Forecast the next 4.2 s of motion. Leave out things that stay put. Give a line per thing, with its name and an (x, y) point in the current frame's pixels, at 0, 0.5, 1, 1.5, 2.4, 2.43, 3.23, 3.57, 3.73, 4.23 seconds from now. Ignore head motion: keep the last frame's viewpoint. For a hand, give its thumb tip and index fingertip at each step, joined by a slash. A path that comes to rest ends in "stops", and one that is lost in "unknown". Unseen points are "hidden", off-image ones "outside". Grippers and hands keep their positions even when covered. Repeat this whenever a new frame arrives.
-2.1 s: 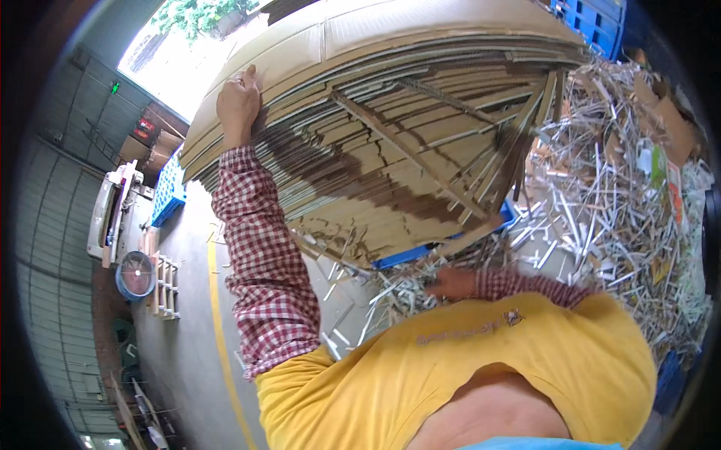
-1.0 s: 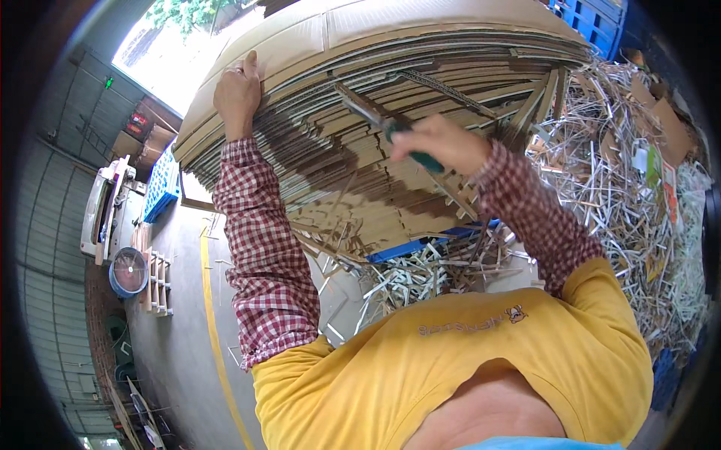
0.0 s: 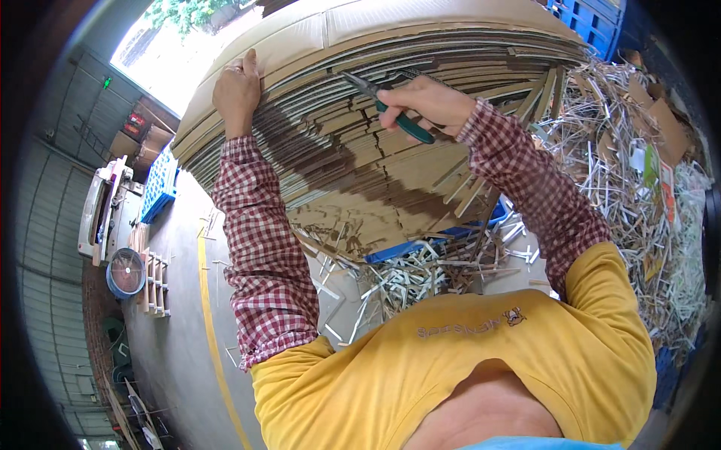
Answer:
green-handled long-nose pliers: (385, 102) (381, 136) (387, 144) (457, 171) (505, 120) (506, 116) (421, 173) (362, 134) (389, 246) (380, 119)
left hand: (252, 52)/(248, 69) (247, 54)/(246, 67) (248, 57)/(246, 71) (243, 61)/(239, 71) (239, 60)/(236, 72) (240, 60)/(237, 73) (226, 66)/(227, 78) (230, 65)/(229, 76) (229, 62)/(230, 77) (234, 59)/(234, 72)
right hand: (381, 100)/(389, 128) (378, 153)/(390, 161) (391, 176)/(399, 181) (463, 194)/(465, 193) (508, 148)/(503, 158) (507, 134)/(502, 148) (431, 197)/(433, 199) (362, 158)/(380, 171) (392, 257)/(407, 254) (378, 133)/(384, 148)

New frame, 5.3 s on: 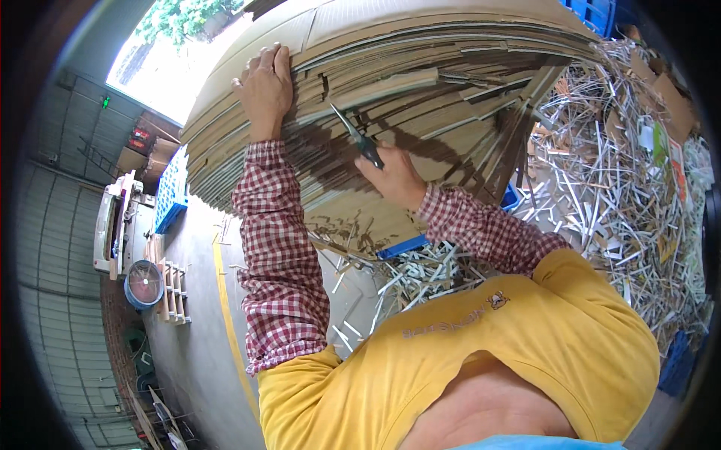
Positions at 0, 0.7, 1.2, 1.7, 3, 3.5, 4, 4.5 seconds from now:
green-handled long-nose pliers: (363, 143) (396, 136) (367, 135) (425, 210) (437, 196) (394, 152) (412, 119) (365, 76)
left hand: (285, 52)/(278, 47) (277, 54)/(267, 48) (278, 54)/(269, 49) (284, 54)/(274, 48) (287, 52)/(278, 49) (287, 51)/(277, 48) (270, 57)/(269, 54) (269, 57)/(270, 54)
right hand: (360, 172)/(373, 177) (394, 157)/(407, 168) (365, 156)/(380, 169) (422, 222)/(427, 217) (439, 204)/(444, 204) (398, 189)/(404, 192) (423, 137)/(423, 154) (344, 65)/(373, 96)

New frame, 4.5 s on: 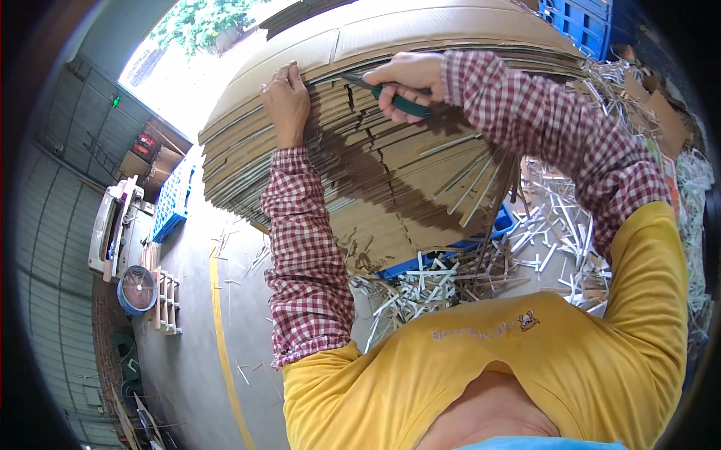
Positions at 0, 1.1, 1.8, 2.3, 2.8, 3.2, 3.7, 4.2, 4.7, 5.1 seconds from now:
green-handled long-nose pliers: (383, 91) (432, 153) (545, 278) (580, 271) (406, 4) (397, 24) (394, 36) (401, 16) (456, 104) (451, 90)
long white-backed cardboard edge strip: hidden hidden hidden (433, 56) (415, 58) (390, 51) (411, 104) (522, 247) (542, 131) (542, 131)
batch of flat cardboard sheets: (370, 29) (370, 29) (370, 29) (370, 29) (370, 29) (370, 29) (370, 29) (370, 29) (385, 19) (385, 20)
left hand: (296, 68)/(296, 66) (326, 61)/(314, 65) (387, 87)/(380, 66) (367, 61)/(368, 54) (397, 65)/(376, 56) (388, 61)/(372, 61) (481, 139)/(472, 133) (500, 235)/(500, 222) (294, 71)/(287, 59) (311, 68)/(304, 59)
right hand: (365, 81)/(389, 110) (427, 173)/(439, 177) (542, 288)/(545, 282) (575, 274)/(574, 280) (421, 23)/(427, 13) (400, 43)/(416, 32) (406, 58)/(418, 44) (413, 32)/(422, 25) (470, 119)/(474, 136) (444, 83)/(470, 114)

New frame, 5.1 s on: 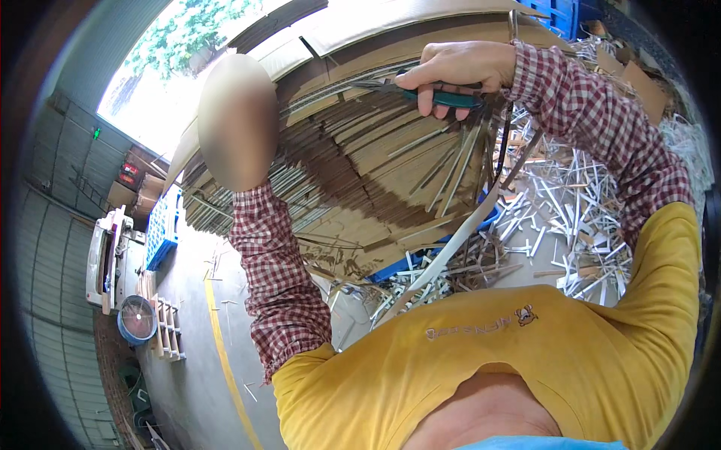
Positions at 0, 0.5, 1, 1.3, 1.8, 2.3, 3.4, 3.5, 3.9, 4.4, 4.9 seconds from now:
green-handled long-nose pliers: (406, 89) (451, 134) (437, 56) (426, 34) (436, 56) (452, 62) (487, 117) (505, 143) (575, 146) (573, 186) (525, 3)
long white-backed cardboard edge strip: (467, 231) (467, 231) (467, 231) (467, 231) (467, 231) (467, 231) (531, 70) (543, 86) (574, 102) (562, 126) (546, 124)
bunch of long cardboard edge strips: hidden hidden (401, 87) (399, 61) (407, 73) (410, 75) (469, 204) (497, 240) (522, 176) hidden hidden
batch of flat cardboard sheets: (338, 28) (344, 32) (353, 33) stops
left hand: (270, 86)/(263, 79) (277, 101)/(269, 91) (367, 105)/(360, 80) (356, 77)/(350, 72) (370, 68)/(357, 78) (381, 77)/(367, 85) (459, 221)/(463, 206) (452, 203)/(463, 189) (408, 82)/(442, 59) (499, 58)/(508, 29) (514, 65)/(526, 46)
right hand: (397, 83)/(428, 110) (453, 153)/(472, 174) (458, 81)/(459, 55) (445, 56)/(448, 36) (452, 85)/(455, 58) (469, 92)/(467, 64) (499, 126)/(504, 113) (518, 146)/(523, 134) (581, 159)/(580, 154) (577, 216)/(577, 200) (533, 26)/(526, 21)

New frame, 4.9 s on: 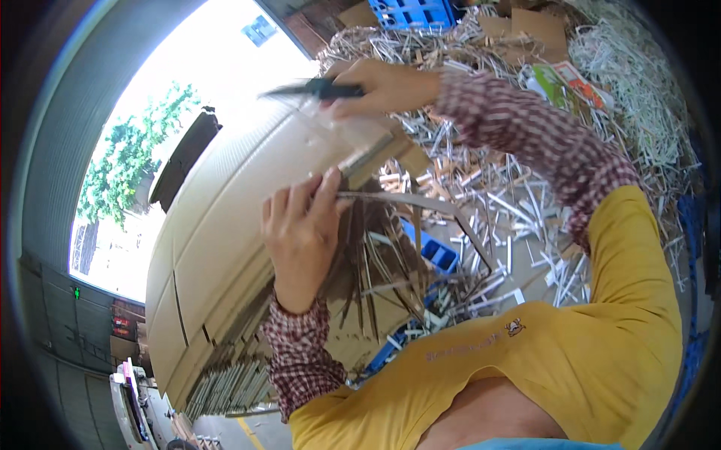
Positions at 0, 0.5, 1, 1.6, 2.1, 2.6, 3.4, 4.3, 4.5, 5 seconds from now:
green-handled long-nose pliers: (317, 89) (269, 125) hidden hidden hidden hidden (336, 123) (356, 191) (356, 194) (433, 140)
long white-backed cardboard edge strip: (428, 204) (480, 141) hidden hidden hidden hidden hidden hidden hidden hidden
left hand: (335, 203)/(333, 172) (419, 167)/(412, 156) (364, 226)/(337, 232) (472, 155)/(463, 145) (380, 205)/(366, 220) (374, 223)/(352, 256) (254, 272)/(246, 280) (183, 255)/(189, 268) (181, 255)/(181, 267) (180, 254)/(179, 266)
right hand: (338, 119)/(334, 108) (282, 150)/(285, 134) (268, 148)/(274, 141) (240, 143)/(246, 133) (228, 146)/(242, 147) (228, 157)/(224, 154) (343, 113)/(343, 132) (378, 193)/(381, 203) (377, 193)/(384, 203) (443, 144)/(450, 153)

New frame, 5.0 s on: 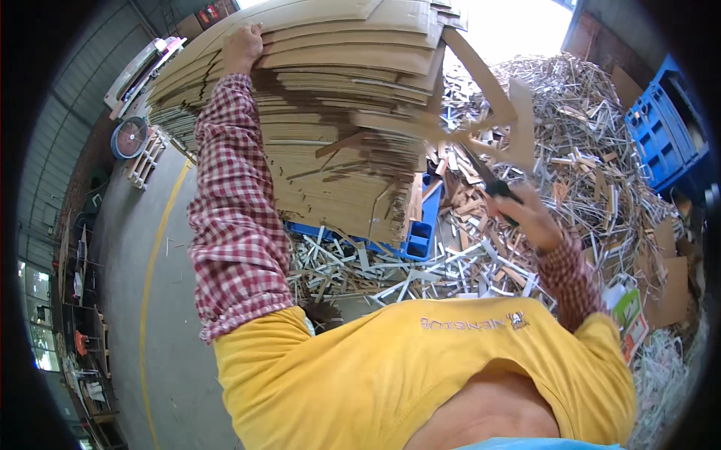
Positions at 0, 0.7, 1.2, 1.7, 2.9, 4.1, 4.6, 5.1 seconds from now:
green-handled long-nose pliers: (495, 187) (518, 193) (465, 168) (440, 143) (448, 153) (485, 182) (469, 187) (441, 162)
left hand: (258, 22)/(253, 28) (256, 21)/(248, 29) (244, 36)/(238, 45) (247, 30)/(239, 38) (249, 25)/(243, 31) (248, 25)/(240, 32) (254, 23)/(247, 30) (256, 22)/(245, 31)
right hand: (493, 200)/(489, 212) (509, 202)/(503, 219) (475, 185)/(471, 197) (451, 157)/(445, 178) (462, 164)/(458, 184) (487, 186)/(480, 202) (474, 192)/(471, 209) (448, 174)/(447, 191)

